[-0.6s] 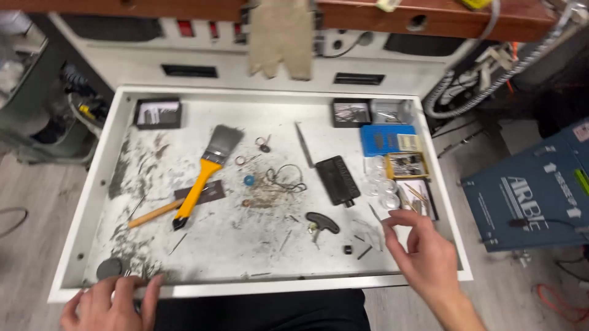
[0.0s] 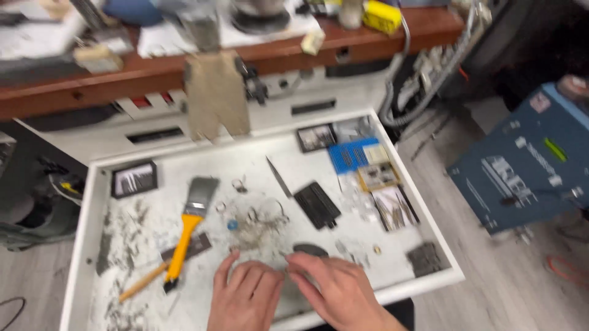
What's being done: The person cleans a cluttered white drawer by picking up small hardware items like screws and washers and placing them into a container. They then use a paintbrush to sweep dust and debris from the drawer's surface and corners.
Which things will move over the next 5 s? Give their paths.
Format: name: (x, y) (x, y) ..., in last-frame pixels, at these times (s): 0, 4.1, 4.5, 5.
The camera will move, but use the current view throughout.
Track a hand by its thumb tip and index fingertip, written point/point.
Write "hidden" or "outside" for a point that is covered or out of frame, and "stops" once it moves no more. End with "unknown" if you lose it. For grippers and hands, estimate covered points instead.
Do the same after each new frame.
left hand: (277, 275)/(279, 276) (206, 174)/(204, 159) (237, 202)/(233, 194) (237, 205)/(223, 200)
right hand: (299, 271)/(297, 262) (374, 165)/(368, 155) (290, 221)/(289, 217) (270, 178)/(285, 174)

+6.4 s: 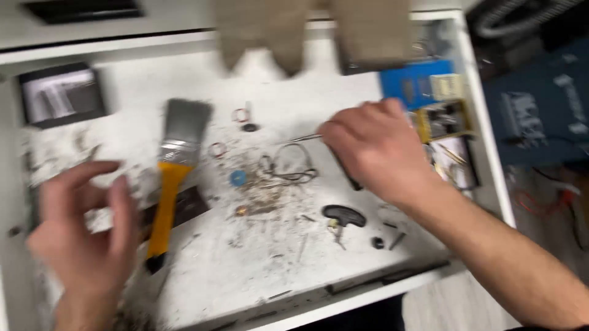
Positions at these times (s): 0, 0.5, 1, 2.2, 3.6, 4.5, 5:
metal tweezers: (311, 137) (532, 192) (534, 180) (293, 182) hidden (347, 245) (477, 176)
left hand: (127, 181)/(120, 167) (148, 184)/(154, 218) unknown
right hand: (355, 136)/(338, 134) (525, 200)/(527, 195) (538, 197)/(537, 188) (325, 178)/(302, 174) unknown

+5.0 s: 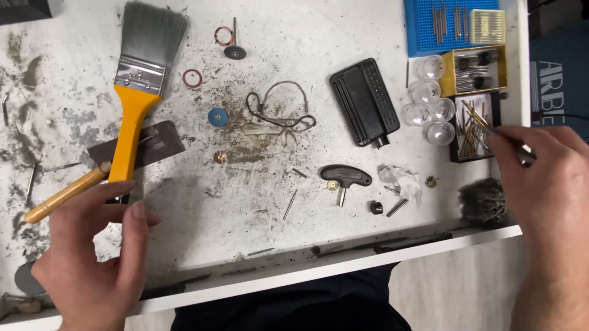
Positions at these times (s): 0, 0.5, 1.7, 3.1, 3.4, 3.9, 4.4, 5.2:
metal tweezers: (502, 138) (287, 203) (483, 176) (435, 189) (428, 180) (430, 196) (503, 153) (287, 235)
short dark metal rod: (397, 208) (397, 208) (397, 208) (396, 191) hidden hidden hidden hidden
left hand: (135, 202)/(116, 183) (133, 204)/(122, 187) (143, 194)/(130, 180) (137, 197)/(126, 181) (138, 194)/(127, 178) (137, 199)/(124, 181) (133, 201)/(120, 182) (127, 205)/(119, 187)
right hand: (496, 139)/(503, 129) (325, 195)/(305, 194) (490, 168)/(497, 153) (468, 185)/(440, 176) (473, 188)/(452, 174) (457, 194)/(453, 180) (499, 160)/(501, 154) (325, 225)/(299, 217)

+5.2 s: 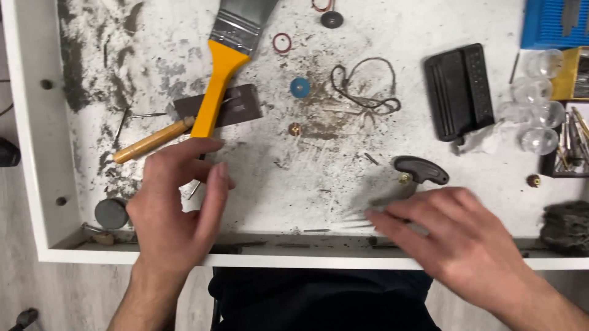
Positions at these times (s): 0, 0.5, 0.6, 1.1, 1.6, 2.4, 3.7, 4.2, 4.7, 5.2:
metal tweezers: (357, 221) (332, 225) (333, 221) (581, 175) (445, 149) (152, 211) (84, 228) (185, 197) outside outside
left hand: (216, 163)/(212, 143) (211, 168)/(207, 149) (212, 169)/(207, 151) (205, 165)/(195, 149) outside outside outside outside unknown
right hand: (401, 218)/(374, 205) (363, 223)/(345, 218) (365, 219)/(343, 213) (567, 185)/(577, 179) (439, 152)/(438, 135) (178, 203)/(148, 198) (85, 237)/(78, 220) (201, 206)/(191, 196) outside outside

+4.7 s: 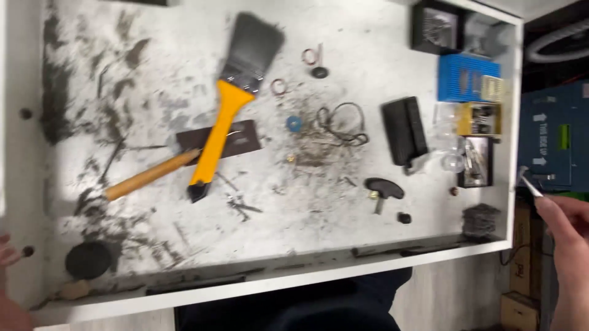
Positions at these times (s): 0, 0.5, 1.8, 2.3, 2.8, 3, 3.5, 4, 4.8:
metal tweezers: (531, 187) (528, 185) (206, 234) (516, 198) (510, 162) (405, 214) (258, 208) (261, 207) (504, 184)
right hand: (541, 195)/(544, 195) (506, 179)/(512, 173) (222, 243)/(237, 240) (517, 214)/(528, 216) (497, 172)/(509, 173) (398, 192)/(409, 193) (262, 229)/(277, 225) (272, 220)/(287, 221) (504, 193)/(514, 195)

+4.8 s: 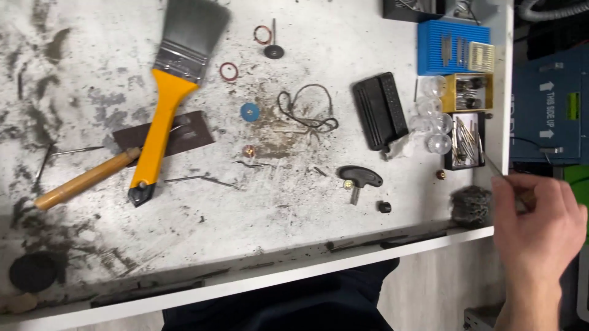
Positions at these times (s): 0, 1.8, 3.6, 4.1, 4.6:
metal tweezers: (497, 172) (374, 205) (405, 199) (502, 34) (413, 27)
left hand: (8, 245)/(14, 243) outside unknown
right hand: (497, 182)/(508, 184) (361, 183)/(370, 177) (414, 204)/(421, 202) (494, 40)/(511, 43) (399, 20)/(417, 16)

